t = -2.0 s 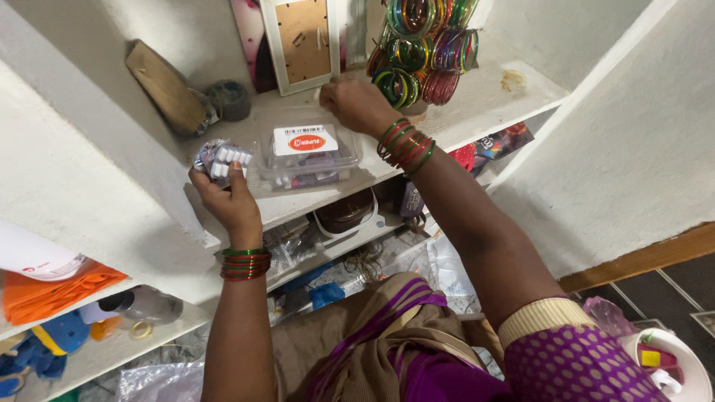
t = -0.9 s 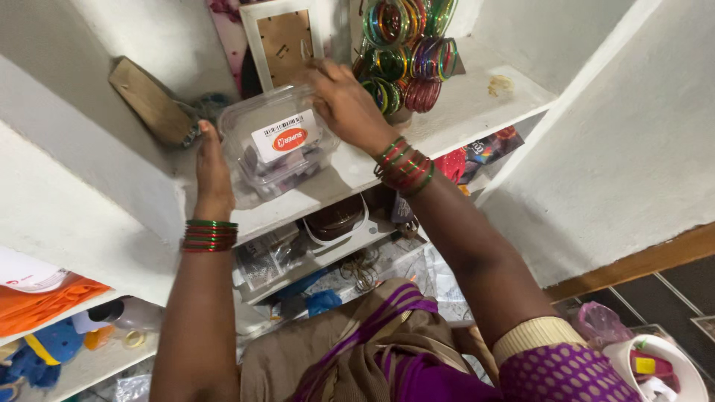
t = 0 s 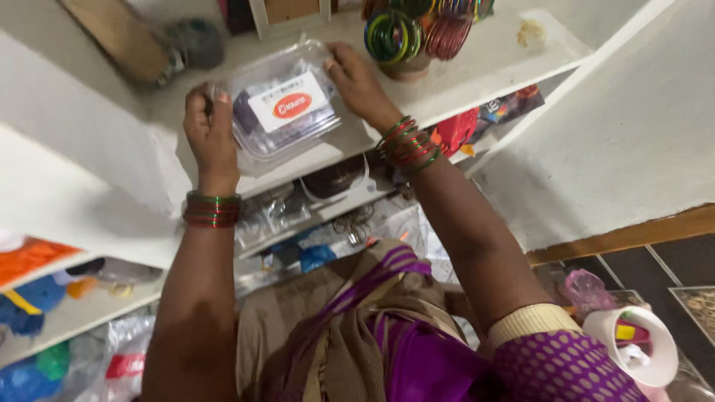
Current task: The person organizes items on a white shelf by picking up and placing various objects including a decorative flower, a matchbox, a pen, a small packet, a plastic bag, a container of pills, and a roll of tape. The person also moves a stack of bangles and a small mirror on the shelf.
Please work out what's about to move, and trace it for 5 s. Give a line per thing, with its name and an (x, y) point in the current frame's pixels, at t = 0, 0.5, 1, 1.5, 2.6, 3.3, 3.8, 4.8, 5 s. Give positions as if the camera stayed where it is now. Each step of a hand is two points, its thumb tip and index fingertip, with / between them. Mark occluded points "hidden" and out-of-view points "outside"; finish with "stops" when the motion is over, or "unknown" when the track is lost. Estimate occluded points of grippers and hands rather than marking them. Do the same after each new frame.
clear plastic box with red and white label: (286, 107) (354, 146) (408, 180) (531, 199) (687, 331) (687, 338) stops
brown paper bag: (121, 39) (121, 39) (121, 39) (121, 39) (121, 39) (121, 39) (121, 39) outside outside
left hand: (223, 97)/(219, 87) (295, 121)/(300, 109) (369, 160)/(368, 147) (490, 193)/(493, 162) (628, 310)/(636, 285) (523, 203)/(527, 179) (358, 134)/(360, 125) (159, 96)/(175, 94) (165, 93)/(169, 91)
right hand: (328, 61)/(327, 49) (402, 90)/(401, 100) (456, 141)/(452, 144) (601, 165)/(594, 169) outside (543, 178)/(531, 171) (362, 130)/(352, 116) (118, 31)/outside (151, 27)/outside

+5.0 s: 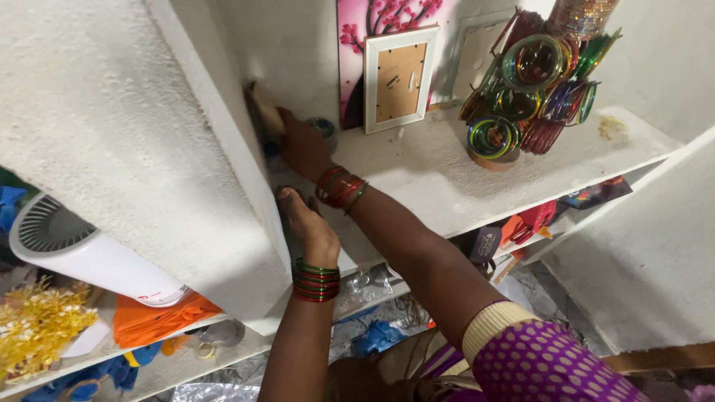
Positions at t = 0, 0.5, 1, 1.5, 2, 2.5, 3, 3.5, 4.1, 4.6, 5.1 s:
brown paper bag: (266, 112) (363, 170) (489, 292) (462, 249) (417, 189) (398, 213) (401, 220) (408, 215) (392, 237) stops
blue blister pack: hidden (359, 199) (457, 272) (426, 225) (399, 185) stops
small blister pack of yellow and purple pills: hidden hidden hidden hidden (412, 227) (412, 227) (423, 231) (429, 197) (431, 190) (451, 193) (450, 199)
left hand: (285, 191)/(281, 185) (340, 213)/(322, 170) (443, 281)/(425, 210) (392, 238)/(406, 198) (361, 176)/(375, 157) (365, 219)/(336, 173) (375, 229)/(337, 190) (381, 231)/(346, 192) (412, 223)/(411, 199) (397, 224)/(378, 203) (389, 218)/(379, 216)
right hand: (280, 140)/(281, 107) (367, 181)/(376, 145) (437, 224)/(425, 222) (435, 227)/(428, 213) (420, 204)/(420, 195) (435, 213)/(426, 194) (418, 243)/(417, 220) (440, 191)/(430, 187) (441, 187)/(436, 178) (459, 181)/(448, 178) (455, 188)/(441, 185)

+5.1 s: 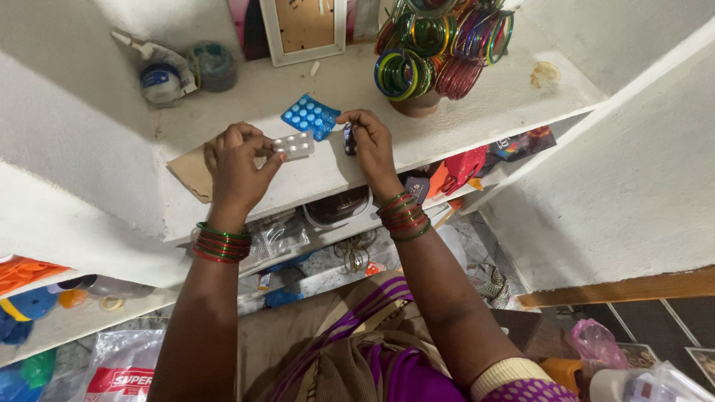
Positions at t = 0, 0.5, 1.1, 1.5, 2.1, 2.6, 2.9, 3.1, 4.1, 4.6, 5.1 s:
brown paper bag: (194, 172) (194, 172) (194, 172) (242, 155) (248, 160) (223, 157) (218, 159) (216, 159) (207, 148) (203, 147) (199, 156)
blue blister pack: (311, 116) (311, 116) (311, 116) (311, 116) (311, 116) (311, 116) (311, 116) (311, 116) (311, 116) (300, 114) (264, 106)
silver blister pack of white pills: (293, 146) (293, 144) (328, 159) (326, 147) (324, 138) (298, 121) (268, 134) (256, 122) hidden hidden hidden
small blister pack of yellow and purple pills: (350, 137) (325, 142) (334, 145) (333, 137) (338, 133) (315, 121) (282, 133) (268, 122) hidden hidden hidden
left hand: (284, 158)/(273, 155) (282, 155)/(276, 157) (309, 170)/(292, 135) (259, 172)/(226, 122) (284, 171)/(245, 118) (283, 173)/(241, 119) (283, 174)/(242, 117) (286, 179)/(237, 113) (262, 160)/(224, 111) stops
right hand: (356, 125)/(341, 121) (340, 131)/(338, 126) (343, 128)/(342, 122) (343, 125)/(342, 109) (345, 125)/(342, 107) (325, 112)/(313, 103) (288, 125)/(275, 112) (275, 117)/(262, 102) (294, 106)/(286, 83) (313, 116)/(312, 89) (282, 88)/(272, 75)

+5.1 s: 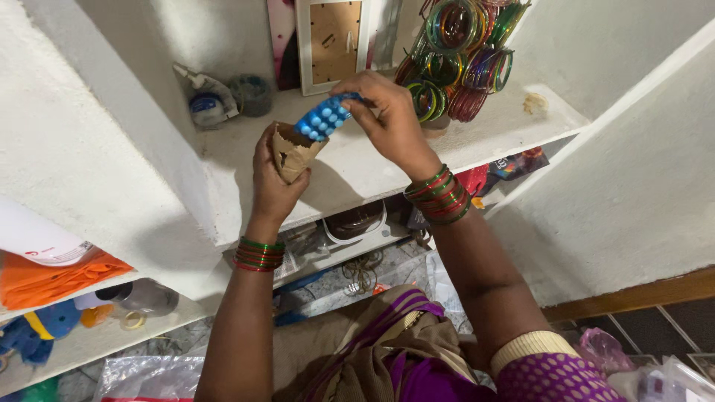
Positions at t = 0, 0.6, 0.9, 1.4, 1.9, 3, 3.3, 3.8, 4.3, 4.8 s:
brown paper bag: (294, 153) (301, 158) (291, 165) (298, 160) (289, 153) (297, 183) (326, 218) (410, 235) (423, 235) (500, 218)
blue blister pack: (325, 117) (315, 135) (292, 146) (294, 143) (289, 134) hidden hidden hidden hidden hidden
left hand: (308, 170)/(274, 124) (308, 174)/(287, 128) (310, 172)/(294, 140) (312, 172)/(299, 147) (311, 167)/(289, 139) (289, 178)/(293, 162) (302, 199)/(312, 191) (396, 218)/(399, 208) (407, 216)/(409, 208) (472, 223)/(474, 209)
right hand: (343, 102)/(338, 91) (322, 130)/(313, 123) (303, 146)/(292, 138) (298, 135)/(296, 131) (298, 126)/(296, 122) (306, 162)/(301, 156) (334, 187)/(327, 180) (418, 214)/(415, 210) (439, 211)/(430, 196) (518, 212)/(512, 193)

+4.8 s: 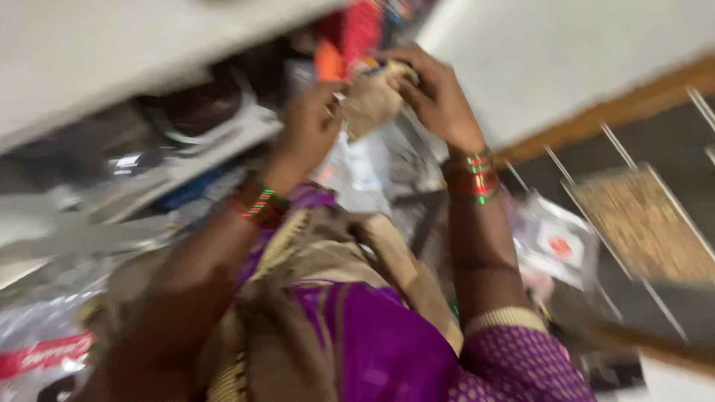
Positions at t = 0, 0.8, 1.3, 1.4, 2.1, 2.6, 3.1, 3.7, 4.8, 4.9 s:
brown paper bag: (374, 98) (608, 242) stops
left hand: (346, 109)/(347, 90) (558, 253)/(581, 209) (546, 231)/(561, 187) (548, 222)/(560, 174) (285, 95)/(276, 47) (132, 36)/outside outside outside outside outside
right hand: (396, 88)/(387, 61) (625, 216)/(626, 196) (611, 197)/(621, 173) (596, 190)/(603, 161) (277, 84)/(247, 42) (151, 9)/outside outside outside outside outside

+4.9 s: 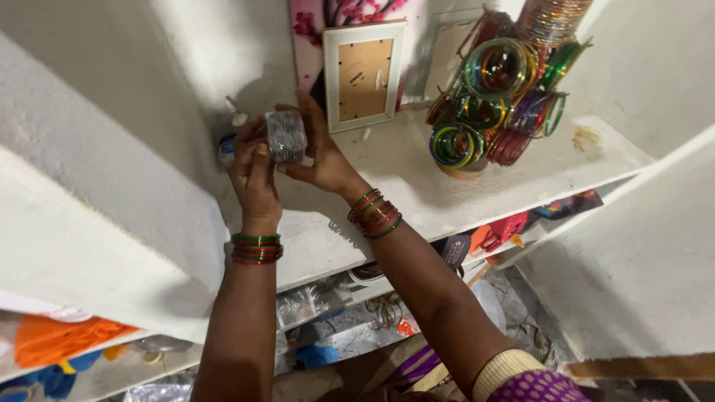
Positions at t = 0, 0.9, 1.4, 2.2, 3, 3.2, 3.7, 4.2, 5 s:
wrapped stack of grey-blue bangles: (286, 136) (429, 207) (547, 202) (533, 165) stops
small jar with blue lid: (228, 150) (228, 150) (228, 150) (228, 150) (241, 144) (240, 149) (238, 147) (265, 139) (282, 164)
thin beige ring: hidden hidden hidden hidden hidden hidden hidden (273, 170) (259, 150)
left hand: (263, 147)/(267, 136) (410, 214)/(417, 192) (521, 243)/(534, 212) (374, 190)/(376, 176) (259, 163)/(234, 143) (253, 163)/(236, 144) (243, 169)/(222, 149) (249, 167)/(231, 148) (267, 149)/(253, 135)
right hand: (282, 171)/(296, 101) (431, 242)/(447, 180) (535, 213)/(582, 186) (426, 205)/(426, 197) (266, 159)/(260, 138) (277, 150)/(273, 147) (279, 149)/(269, 122) (267, 160)/(259, 125) (273, 138)/(259, 137)

